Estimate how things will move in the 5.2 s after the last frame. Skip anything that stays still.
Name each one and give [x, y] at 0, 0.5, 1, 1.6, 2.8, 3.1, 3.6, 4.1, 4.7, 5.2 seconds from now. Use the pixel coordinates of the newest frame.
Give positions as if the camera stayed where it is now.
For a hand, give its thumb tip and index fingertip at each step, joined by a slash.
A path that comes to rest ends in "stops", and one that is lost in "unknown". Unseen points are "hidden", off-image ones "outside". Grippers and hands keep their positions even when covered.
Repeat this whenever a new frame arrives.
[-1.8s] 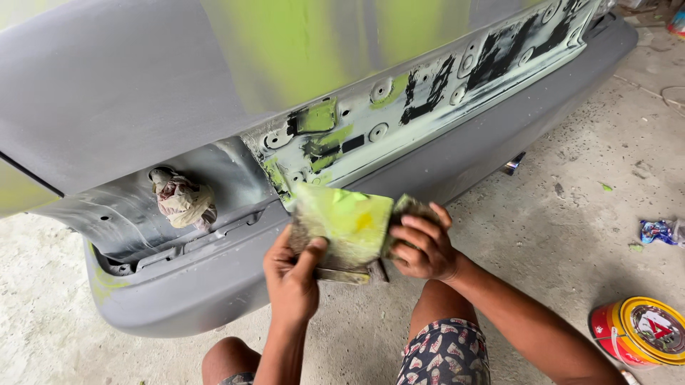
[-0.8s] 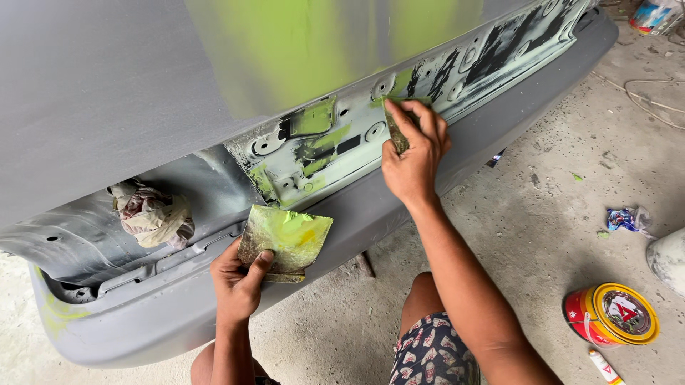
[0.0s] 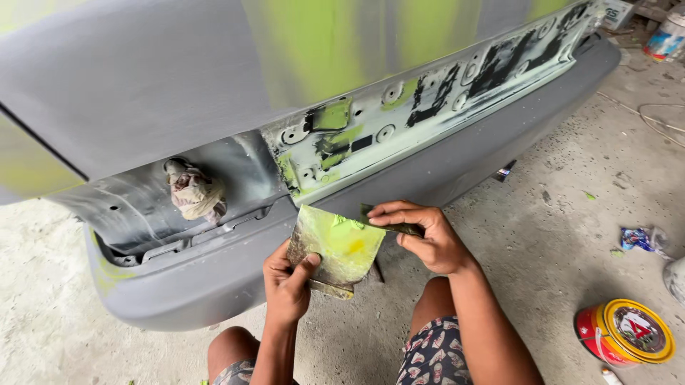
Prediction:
metal putty spreader with green filler and a yellow spot: [336, 248] [324, 245] [296, 228] [298, 224] [339, 261] [335, 263] [351, 263] [340, 292] [353, 286] [348, 273]
metal putty spreader with green edge and crusty grip: [392, 221] [378, 221] [396, 102] [384, 106] [380, 234] [400, 232] [388, 255] [385, 273] [436, 249] [390, 257]
left hand: [315, 255]/[317, 253] [312, 260]/[314, 243] [280, 237]/[278, 246] [283, 234]/[281, 245] [322, 265]/[319, 274] [316, 273]/[313, 281] [350, 288]/[342, 257] [337, 299]/[340, 293] [334, 299]/[337, 283] [345, 286]/[350, 268]
right hand: [398, 237]/[373, 224] [377, 249]/[356, 231] [387, 128]/[376, 96] [377, 124]/[359, 104] [390, 251]/[371, 242] [399, 247]/[393, 220] [393, 250]/[408, 258] [409, 295]/[378, 287] [441, 267]/[435, 240] [391, 294]/[368, 256]

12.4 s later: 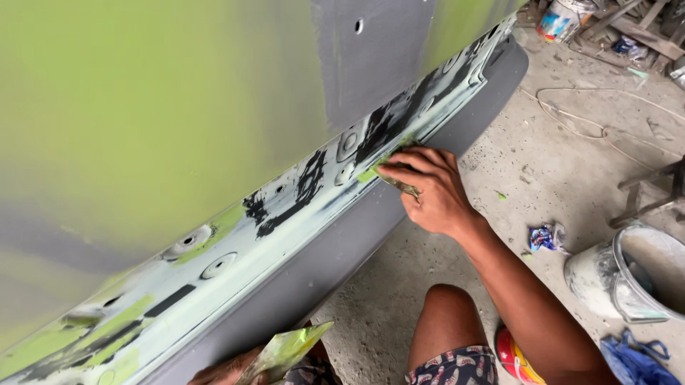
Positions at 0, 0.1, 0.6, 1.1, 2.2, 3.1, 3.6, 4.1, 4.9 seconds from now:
metal putty spreader with green filler and a yellow spot: [287, 351] [286, 350] [288, 351] [287, 349] [391, 353] [310, 334] [319, 335] [320, 338] [314, 342]
metal putty spreader with green edge and crusty grip: [397, 179] [398, 176] [384, 188] [378, 206] [470, 282] [450, 188] [433, 147] [414, 159] [385, 184]
left hand: [263, 374]/[270, 334] [266, 369]/[268, 344] [264, 372]/[276, 345] [267, 372]/[275, 345] [369, 365]/[375, 337] [293, 351]/[301, 352] [299, 352]/[307, 325] [298, 355]/[301, 327] [290, 359]/[304, 336]
right hand: [407, 191]/[379, 166] [413, 188]/[382, 168] [396, 202]/[369, 178] [385, 224]/[359, 196] [453, 321]/[470, 315] [451, 208]/[434, 171] [441, 157]/[413, 138] [425, 170]/[396, 151] [395, 197]/[367, 174]

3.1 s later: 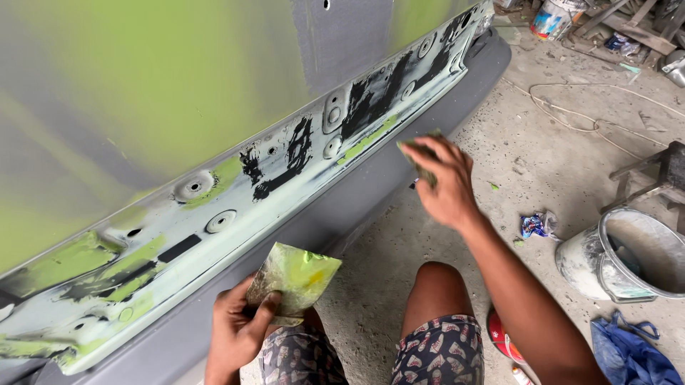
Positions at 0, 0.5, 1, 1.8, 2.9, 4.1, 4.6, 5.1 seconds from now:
metal putty spreader with green filler and a yellow spot: [293, 281] [302, 284] [303, 288] [296, 285] [285, 288] [322, 291] [200, 311] [209, 316]
metal putty spreader with green edge and crusty grip: [421, 159] [407, 126] [389, 135] [362, 156] [353, 232] [364, 282] [293, 221] [285, 216]
left hand: [278, 294]/[285, 296] [284, 297]/[291, 275] [284, 303]/[287, 280] [275, 299]/[288, 282] [268, 302]/[272, 310] [322, 313]/[315, 284] [185, 343]/[185, 349] [192, 347]/[185, 326]
right hand: [423, 179]/[405, 144] [415, 135]/[389, 118] [399, 145]/[373, 129] [371, 167]/[347, 149] [364, 249]/[339, 220] [365, 313]/[332, 285] [297, 251]/[262, 225] [292, 244]/[255, 219]

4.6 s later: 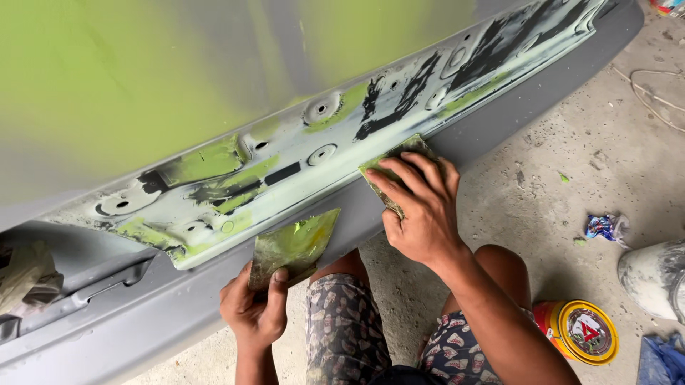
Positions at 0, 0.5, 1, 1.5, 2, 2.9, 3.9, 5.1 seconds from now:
metal putty spreader with green filler and a yellow spot: [293, 247] [299, 254] [296, 256] [297, 257] [349, 306] [352, 257] [384, 269] [382, 331]
metal putty spreader with green edge and crusty grip: [398, 173] [390, 168] [399, 167] [379, 201] [401, 249] [480, 290] [437, 277] [429, 315]
left hand: [280, 273]/[277, 279] [282, 278]/[276, 258] [280, 279]/[274, 259] [279, 280]/[281, 261] [321, 318]/[315, 319] [336, 278]/[332, 251] [382, 300]/[385, 278] [403, 314]/[414, 309]
right hand: [396, 206]/[366, 172] [391, 198]/[360, 165] [395, 192]/[376, 156] [385, 219]/[362, 191] [414, 280]/[384, 266] [518, 295]/[509, 273] [458, 268]/[458, 249] [439, 296]/[432, 280]

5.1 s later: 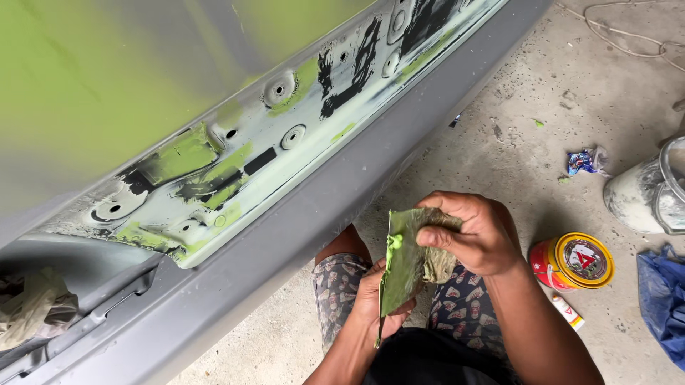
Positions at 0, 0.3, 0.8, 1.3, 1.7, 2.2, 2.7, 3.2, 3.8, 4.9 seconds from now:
metal putty spreader with green filler and a yellow spot: [383, 287] [391, 254] [384, 241] [413, 260] [394, 261] [452, 200] [572, 113] [574, 97] [446, 118] [446, 108]
metal putty spreader with green edge and crusty grip: [415, 253] [471, 233] [429, 225] [446, 199] [500, 234] [589, 215] [630, 83] [621, 76] [587, 42] [478, 29]
left hand: [399, 267]/[408, 261] [369, 245]/[378, 238] [385, 245]/[389, 227] [391, 265]/[389, 236] [375, 262]/[374, 234] [435, 204]/[437, 192] [572, 123]/[553, 109] [575, 124]/[565, 102] [441, 126]/[436, 121] [440, 111]/[435, 111]
right hand: [420, 235]/[413, 223] [497, 222]/[488, 198] [464, 245]/[431, 243] [482, 239]/[441, 218] [515, 235]/[515, 214] [635, 238]/[621, 202] [630, 116]/[616, 83] [646, 91]/[607, 83] [610, 54]/[593, 21] [481, 55]/[461, 28]

